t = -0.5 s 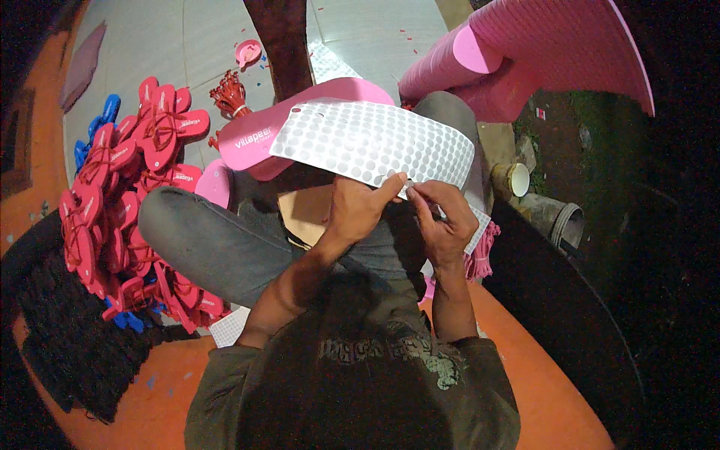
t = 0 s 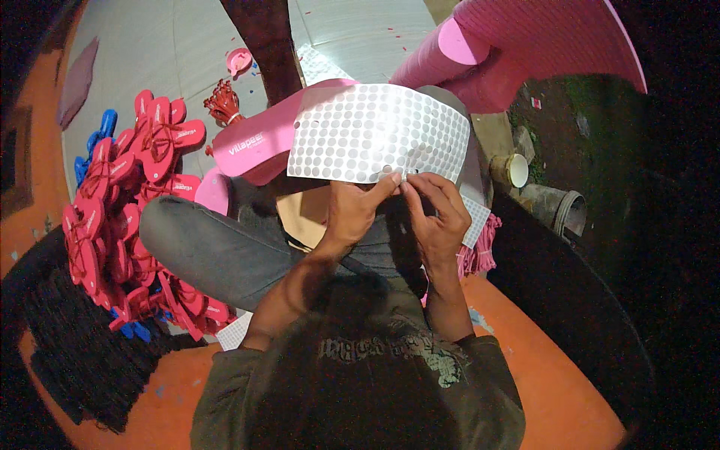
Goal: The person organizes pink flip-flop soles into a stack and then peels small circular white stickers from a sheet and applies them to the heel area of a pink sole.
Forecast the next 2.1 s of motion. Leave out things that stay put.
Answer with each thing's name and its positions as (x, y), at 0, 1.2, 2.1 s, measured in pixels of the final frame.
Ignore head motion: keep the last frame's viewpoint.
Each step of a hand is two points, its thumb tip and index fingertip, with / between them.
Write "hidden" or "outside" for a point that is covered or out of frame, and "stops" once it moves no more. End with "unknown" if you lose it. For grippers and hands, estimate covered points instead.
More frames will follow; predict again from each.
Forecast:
right hand: (410, 188)/(416, 179) (410, 190)/(432, 172) (412, 190)/(450, 173)

